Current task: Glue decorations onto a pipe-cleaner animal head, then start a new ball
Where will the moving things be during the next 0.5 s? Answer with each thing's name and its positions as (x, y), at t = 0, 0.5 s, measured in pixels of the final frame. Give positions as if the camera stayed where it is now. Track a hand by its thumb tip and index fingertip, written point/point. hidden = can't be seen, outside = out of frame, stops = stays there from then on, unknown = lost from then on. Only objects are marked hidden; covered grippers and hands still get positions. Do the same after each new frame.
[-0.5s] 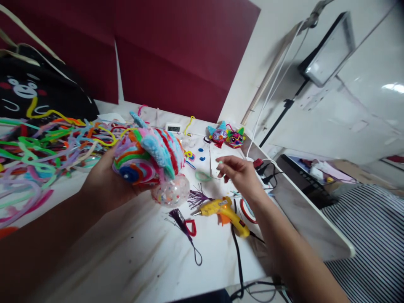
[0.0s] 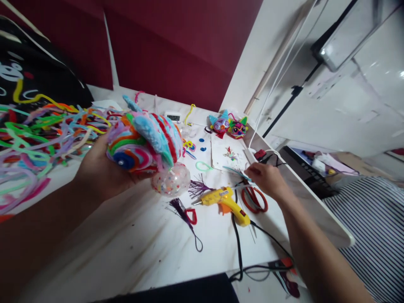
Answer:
right hand: (247, 172)/(247, 175) (229, 207)/(232, 207)

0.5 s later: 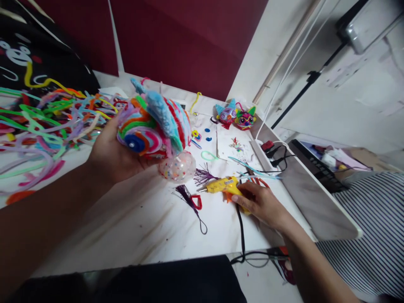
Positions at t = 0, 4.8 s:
yellow hot glue gun: (229, 187) (248, 237)
right hand: (233, 195)/(236, 195) (256, 254)/(255, 241)

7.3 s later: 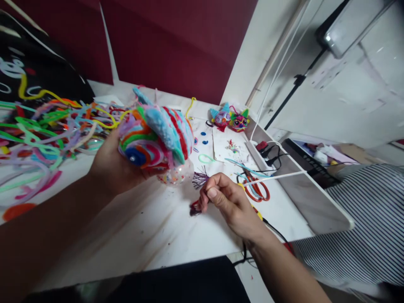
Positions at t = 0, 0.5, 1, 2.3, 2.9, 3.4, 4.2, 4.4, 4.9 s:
multicolored pipe-cleaner animal head: (156, 139) (158, 143) (161, 148) (160, 147) (170, 151) (173, 172) (176, 187) (178, 191) (178, 193)
dark purple tassel: (196, 207) (191, 205) (201, 203) (219, 214) hidden hidden (219, 226) stops
right hand: (207, 189)/(209, 195) (199, 168)/(204, 166) (193, 163)/(200, 165) (209, 195)/(202, 189) (193, 214)/(185, 210) (182, 217)/(189, 193) (176, 215)/(188, 187) (174, 223)/(186, 191) (171, 219)/(185, 194)

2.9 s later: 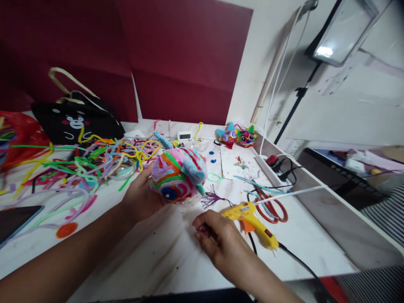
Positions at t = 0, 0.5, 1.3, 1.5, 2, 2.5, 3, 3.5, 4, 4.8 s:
multicolored pipe-cleaner animal head: (177, 174) (178, 194) (182, 207) (183, 211) (184, 213) (185, 220) (171, 223) (172, 231) (173, 232) (171, 238)
yellow hot glue gun: (249, 217) (249, 217) (249, 217) (249, 217) (249, 217) (249, 217) (249, 217) (249, 217) (247, 215) (254, 210)
left hand: (161, 165)/(181, 169) (155, 190)/(175, 185) (159, 213)/(176, 204) (158, 214)/(176, 208) (130, 229)/(125, 214) (188, 244)/(203, 189) (174, 230)/(179, 188) (183, 230)/(183, 191) (190, 223)/(187, 201) (183, 238)/(183, 231)
right hand: (201, 235)/(193, 230) (188, 237)/(195, 213) (180, 234)/(194, 207) (177, 242)/(191, 211) (176, 238)/(192, 214) (168, 254)/(188, 215) (155, 258)/(173, 218) (211, 239)/(208, 222) (253, 231)/(256, 219) (262, 229)/(259, 216)

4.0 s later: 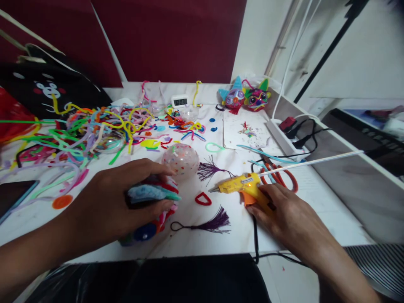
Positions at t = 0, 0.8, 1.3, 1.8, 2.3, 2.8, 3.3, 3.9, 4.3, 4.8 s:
multicolored pipe-cleaner animal head: (151, 210) (146, 218) (148, 220) (148, 223) stops
yellow hot glue gun: (247, 187) (255, 183) (244, 197) (232, 212) stops
left hand: (172, 200)/(171, 175) (162, 217)/(164, 209) (158, 220)/(166, 215) (151, 224)/(166, 218) (150, 223)/(165, 221) (148, 227)/(167, 220) (152, 233)/(164, 221) (153, 228)/(166, 223) (157, 230)/(164, 223) (153, 233)/(164, 225)
right hand: (252, 203)/(257, 190) (262, 205)/(260, 189) unknown

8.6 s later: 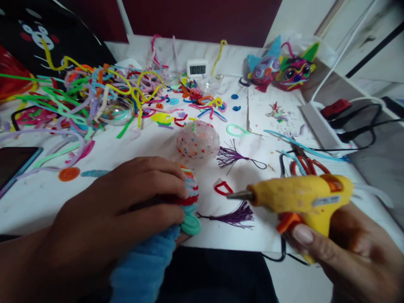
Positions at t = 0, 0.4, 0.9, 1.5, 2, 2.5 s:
yellow hot glue gun: (303, 198) (282, 179) (270, 177) stops
dark purple tassel: (232, 217) (232, 217) (235, 216) (207, 220) (242, 229) (234, 233)
right hand: (289, 223)/(293, 215) (278, 191)/(289, 178) (251, 221)/(245, 212) (218, 219)/(213, 227) (223, 225)/(223, 221) (221, 233)/(215, 223)

